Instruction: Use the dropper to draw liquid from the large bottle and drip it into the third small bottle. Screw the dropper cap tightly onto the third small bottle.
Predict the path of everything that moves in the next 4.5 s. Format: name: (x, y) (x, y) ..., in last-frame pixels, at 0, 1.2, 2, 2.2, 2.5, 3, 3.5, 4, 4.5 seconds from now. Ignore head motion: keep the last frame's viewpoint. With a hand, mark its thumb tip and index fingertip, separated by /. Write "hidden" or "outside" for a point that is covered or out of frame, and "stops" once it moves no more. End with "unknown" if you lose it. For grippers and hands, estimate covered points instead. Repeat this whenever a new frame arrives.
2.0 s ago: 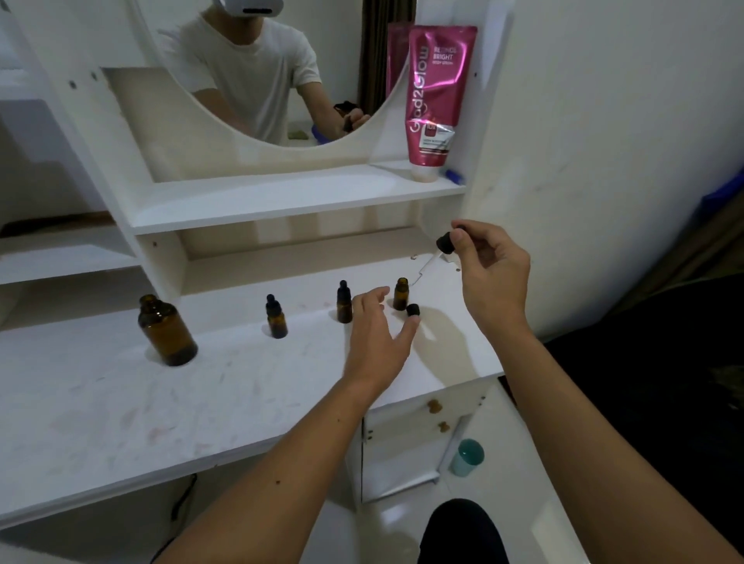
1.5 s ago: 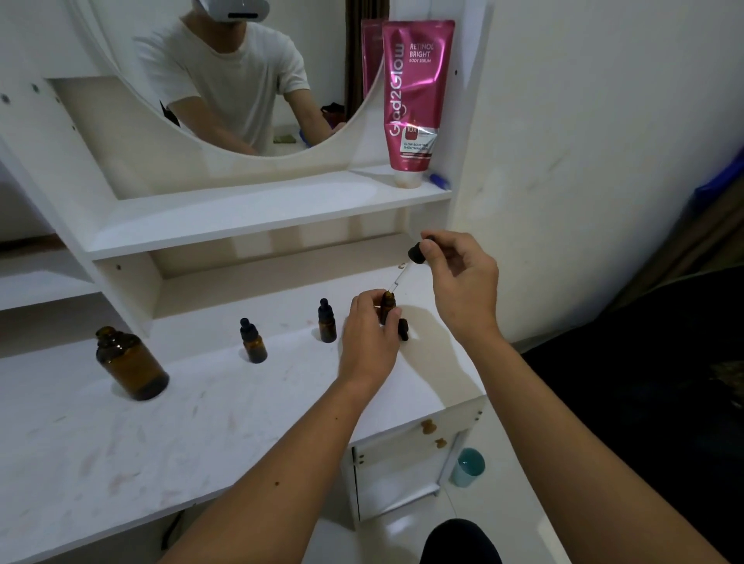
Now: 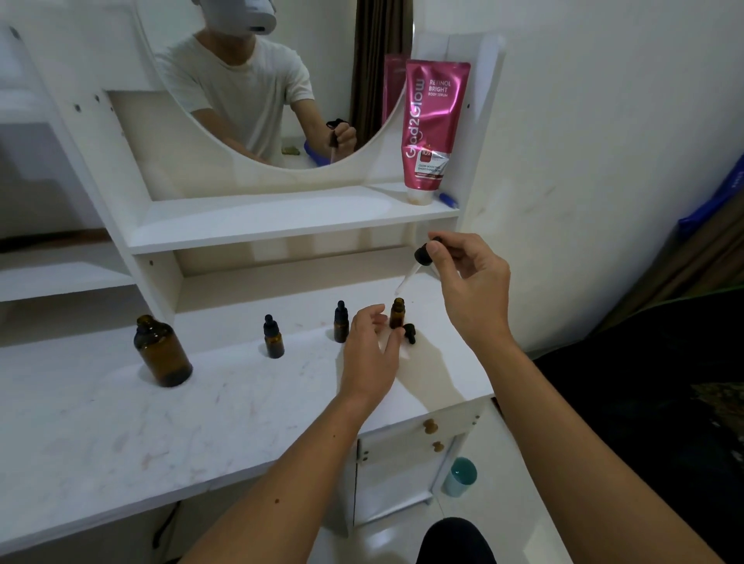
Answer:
large black dropper cap with glass pipette: (423, 256) (139, 259) (142, 320) stops
small black dropper cap with glass pipette: (410, 333) (410, 333) (410, 333) (410, 333) (410, 333) (410, 333) (410, 333) (418, 327) (433, 302)
left hand: (398, 327)/(381, 306) (176, 361)/(133, 344) (179, 360)/(143, 343) (178, 360)/(141, 343) (182, 367)/(133, 348) (212, 370)/(162, 365) (338, 363)/(314, 345) (388, 343)/(372, 320) (398, 319)/(383, 301)
right hand: (435, 247)/(433, 236) (148, 244)/(147, 232) (134, 306)/(137, 295) (136, 307)/(141, 293) (170, 307)/(174, 291) (291, 326)/(298, 307) (401, 344)/(418, 322) (421, 333)/(424, 328) (446, 307)/(438, 293)

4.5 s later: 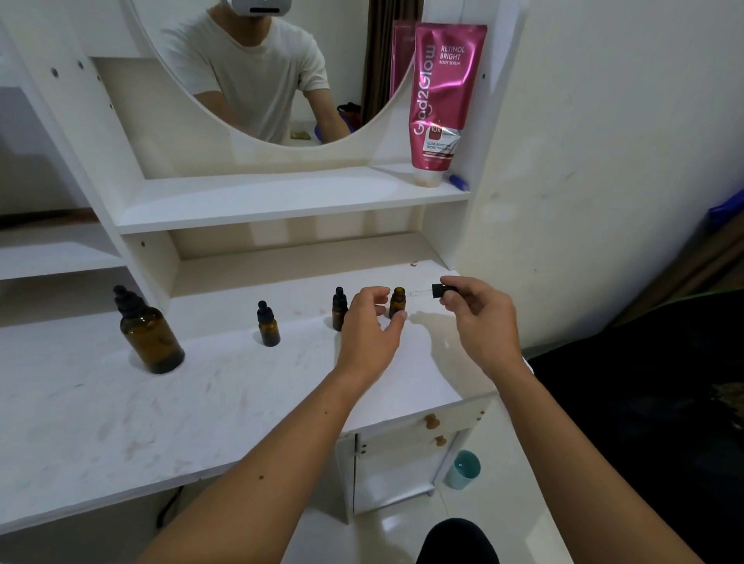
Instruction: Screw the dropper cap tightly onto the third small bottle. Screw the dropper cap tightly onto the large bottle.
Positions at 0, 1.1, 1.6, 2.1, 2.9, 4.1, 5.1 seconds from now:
small black dropper cap with glass pipette: (439, 291) (400, 290) (399, 290) (398, 292) (400, 291) hidden (364, 298)
left hand: (401, 308)/(386, 289) (394, 308)/(395, 297) (394, 308)/(395, 296) (395, 307)/(394, 295) (397, 308)/(393, 296) (342, 343)/(332, 326) (157, 353)/(136, 326)
right hand: (453, 296)/(445, 281) (397, 288)/(405, 284) (396, 293)/(403, 287) (404, 292)/(400, 284) (408, 294)/(394, 283) (360, 286)/(368, 263) (127, 299)/(139, 288)

